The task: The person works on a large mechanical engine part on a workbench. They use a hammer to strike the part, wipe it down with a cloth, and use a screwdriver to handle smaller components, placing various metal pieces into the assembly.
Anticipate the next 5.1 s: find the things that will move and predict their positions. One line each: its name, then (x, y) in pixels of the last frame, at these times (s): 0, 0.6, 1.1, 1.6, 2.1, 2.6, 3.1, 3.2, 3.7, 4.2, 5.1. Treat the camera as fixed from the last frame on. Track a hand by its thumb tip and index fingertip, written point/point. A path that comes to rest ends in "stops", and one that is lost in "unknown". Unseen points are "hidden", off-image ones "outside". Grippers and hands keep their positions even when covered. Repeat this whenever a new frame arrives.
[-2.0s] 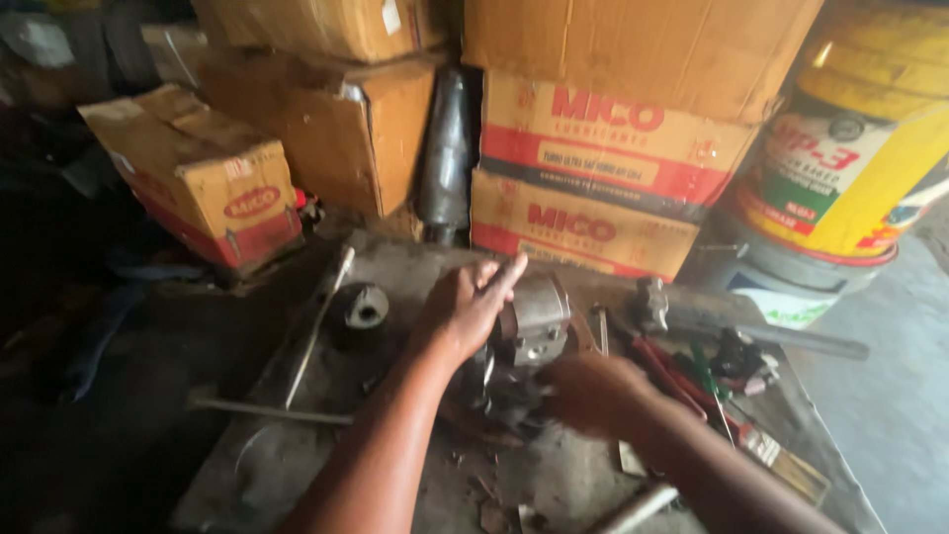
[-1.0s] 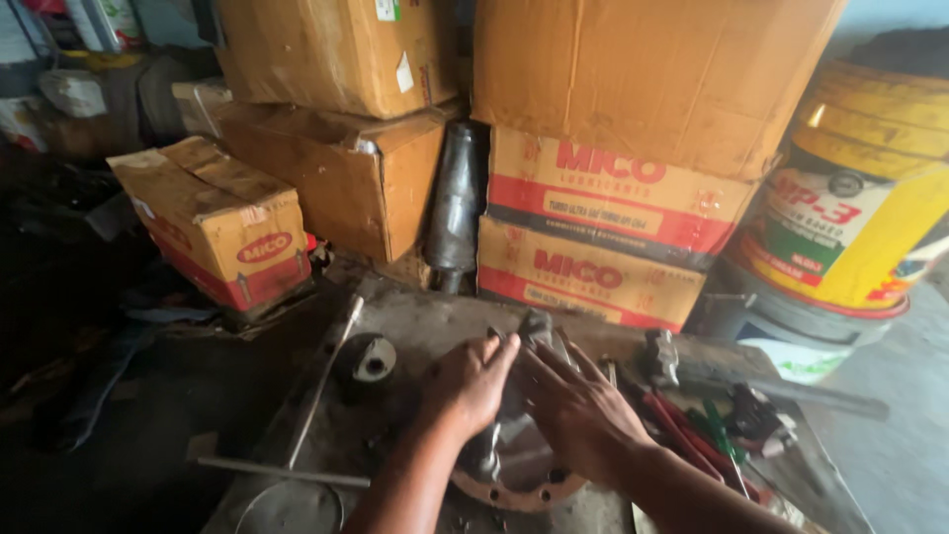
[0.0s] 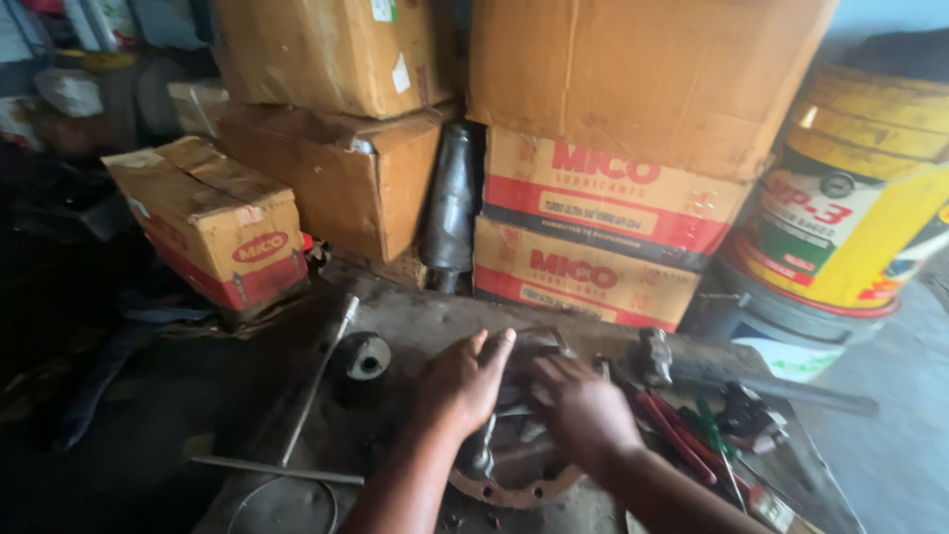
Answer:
dirty grey cloth rag: (531, 371) (540, 376) (563, 354) (534, 330) (572, 397) (554, 392) (540, 389) (543, 385) (531, 413) (537, 425) (518, 430)
left hand: (510, 334)/(479, 333) (502, 337)/(482, 340) (513, 344)/(488, 341) (509, 340)/(490, 341) (518, 342)/(487, 340) (509, 341)/(490, 346) (508, 340)/(488, 345) (513, 343)/(485, 343) (515, 344)/(490, 346) (517, 347)/(490, 348) (523, 355)/(495, 340)
right hand: (527, 398)/(527, 366) (540, 385)/(536, 353) (569, 384)/(547, 367) (536, 338)/(527, 334) (604, 409)/(590, 388) (572, 387)/(561, 378) (551, 389)/(552, 381) (559, 395)/(562, 384) (543, 413)/(542, 400) (559, 432)/(553, 411) (520, 402)/(533, 397)

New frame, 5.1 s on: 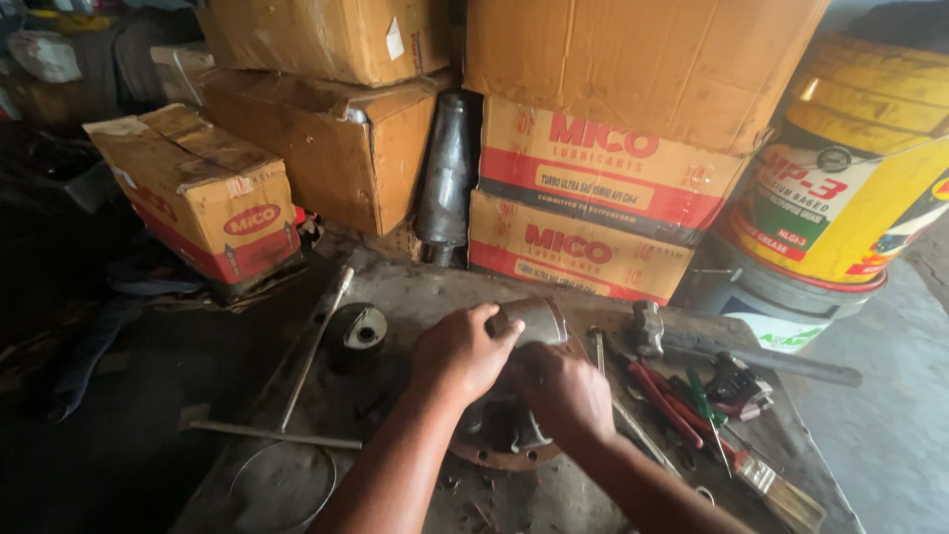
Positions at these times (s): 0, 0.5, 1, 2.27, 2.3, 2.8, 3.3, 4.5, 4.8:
dirty grey cloth rag: (515, 398) (539, 436) (556, 371) (586, 303) (590, 306) (521, 276) (598, 363) (534, 326) (576, 322)
left hand: (520, 325)/(492, 310) (530, 348)/(520, 344) (536, 314)/(517, 308) (539, 311)/(534, 305) (528, 313)/(523, 303) (459, 250)/(438, 241) (525, 248)/(515, 260) (523, 319)/(518, 317) (592, 303)/(521, 268)
right hand: (516, 371)/(529, 366) (545, 438)/(535, 407) (576, 358)/(574, 351) (634, 280)/(614, 269) (645, 267)/(624, 268) (585, 293)/(570, 284) (605, 254)/(584, 246) (598, 302)/(583, 274) (605, 262)/(595, 247)

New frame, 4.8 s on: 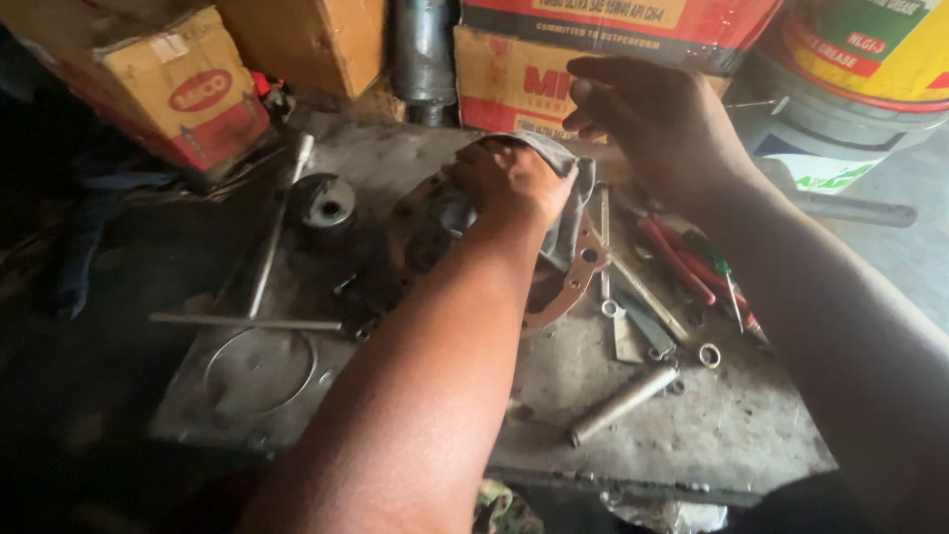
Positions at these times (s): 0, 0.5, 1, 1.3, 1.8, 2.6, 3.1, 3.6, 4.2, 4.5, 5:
dirty grey cloth rag: (560, 185) (543, 195) (512, 182) (516, 175) (414, 265) (427, 262) (430, 265) (434, 256) (432, 293) (445, 263) (434, 279)
left hand: (579, 159)/(494, 122) (550, 142)/(504, 148) (528, 207)/(494, 158) (487, 110)/(471, 128) (408, 259)/(411, 257) (417, 208)/(420, 216) (473, 216)/(489, 227) (437, 182)/(450, 219) (423, 227)/(429, 257) (398, 187)/(410, 259) (436, 220)/(433, 254)
right hand: (584, 90)/(575, 73) (598, 120)/(589, 107) (560, 196)/(545, 173) (553, 204)/(554, 179) (532, 227)/(534, 184) (538, 221)/(541, 186) (530, 217)/(528, 186) (468, 224)/(463, 187) (465, 331)/(463, 321) (437, 276)/(455, 246) (439, 235)/(442, 236)

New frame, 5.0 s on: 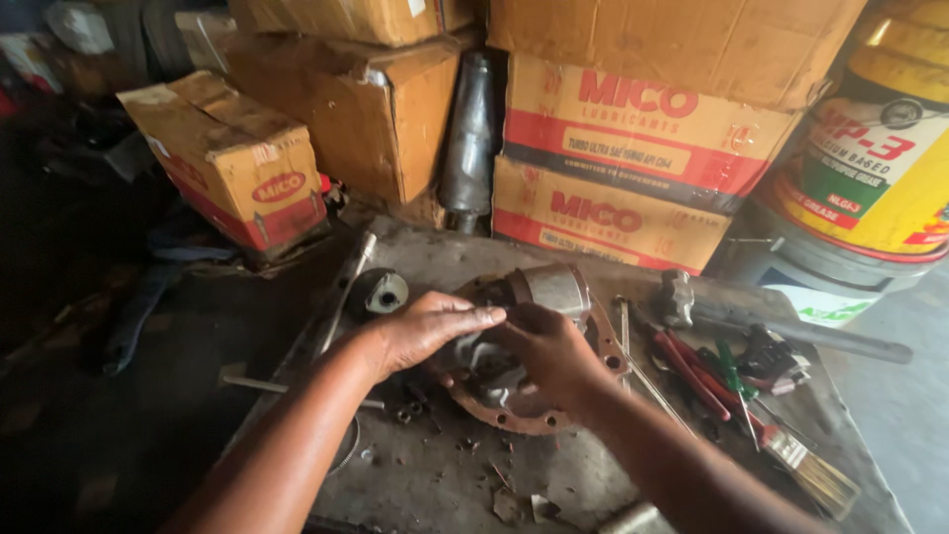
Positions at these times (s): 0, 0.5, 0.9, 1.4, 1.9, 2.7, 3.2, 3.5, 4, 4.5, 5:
dirty grey cloth rag: (486, 363) (483, 383) (487, 354) (589, 371) (549, 345) (509, 349) (500, 366) (498, 374) (477, 371) (493, 356) (449, 290)
left hand: (495, 313)/(485, 341) (496, 309)/(494, 346) (466, 289)/(466, 324) (465, 320)/(458, 337) (505, 316)/(508, 310) (494, 283)/(474, 286) (513, 325)/(501, 337) (502, 324)/(488, 313) (465, 357)/(455, 368) (495, 345)/(482, 347) (452, 300)/(448, 313)
right hand: (496, 326)/(494, 326) (499, 428)/(493, 386) (464, 358)/(505, 342) (579, 335)/(573, 333) (514, 369)/(519, 357) (524, 400)/(511, 372) (507, 409)/(520, 384) (520, 404)/(522, 375) (556, 380)/(549, 365) (567, 369)/(551, 351) (577, 359)/(567, 338)

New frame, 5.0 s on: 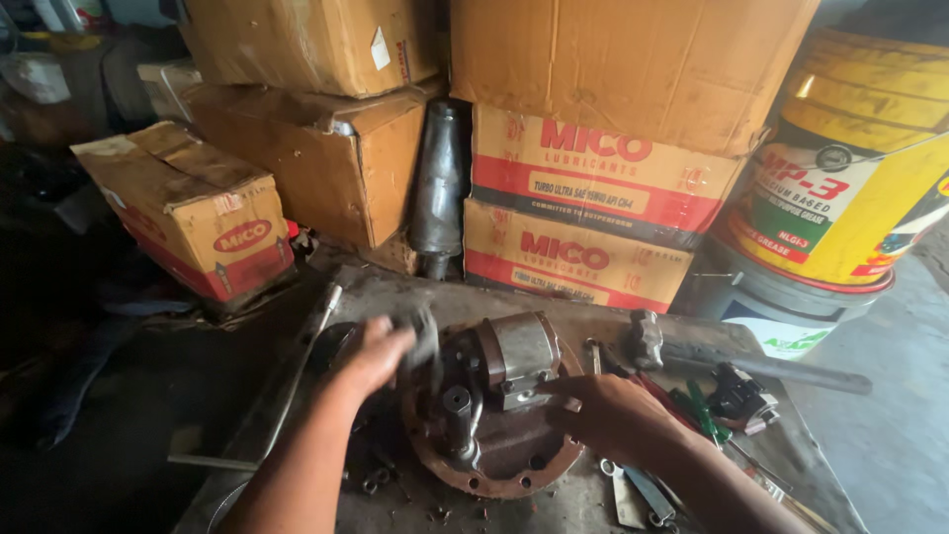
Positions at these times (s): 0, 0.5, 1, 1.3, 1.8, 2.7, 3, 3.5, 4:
dirty grey cloth rag: (420, 341) (465, 357) (465, 350) (464, 347) (474, 350) (466, 349) (424, 339) (468, 353) (467, 348)
left hand: (423, 352)/(419, 365) (470, 365)/(462, 330) (468, 367)/(460, 348) (464, 365)/(450, 363) (476, 366)/(475, 349) (458, 354)/(454, 356) (422, 334)/(412, 334) (467, 359)/(465, 346) (474, 360)/(472, 337)
right hand: (548, 414)/(538, 391) (541, 405)/(524, 383) (550, 396)/(541, 376) (548, 394)/(545, 376) (566, 370)/(564, 352) (567, 374)/(561, 342) (568, 378)/(561, 344) (565, 375)/(559, 344) (571, 355)/(572, 339)

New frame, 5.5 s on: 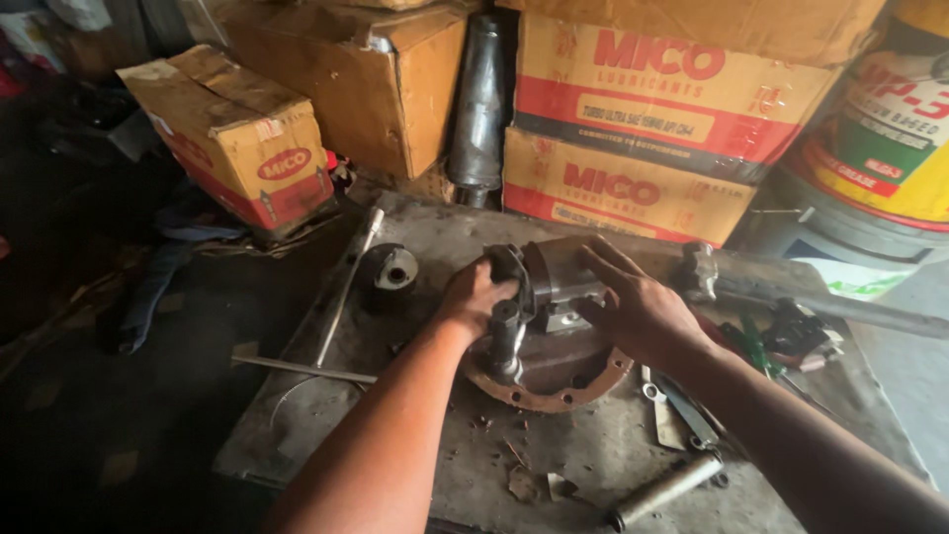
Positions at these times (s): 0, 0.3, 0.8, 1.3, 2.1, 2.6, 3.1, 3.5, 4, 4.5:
left hand: (512, 284)/(502, 266) (504, 276)/(507, 267) (489, 276)/(487, 276) (500, 284)/(501, 286) (515, 293)/(506, 270) (501, 305)/(491, 283) (507, 265)/(525, 284) (519, 261)/(503, 271) (492, 265)/(479, 272) (515, 271)/(504, 287)
right hand: (579, 308)/(581, 247) (580, 312)/(579, 250) (581, 314)/(581, 250) (577, 316)/(580, 252) (578, 318)/(582, 247) (577, 316)/(580, 248) (578, 322)/(582, 251) stops

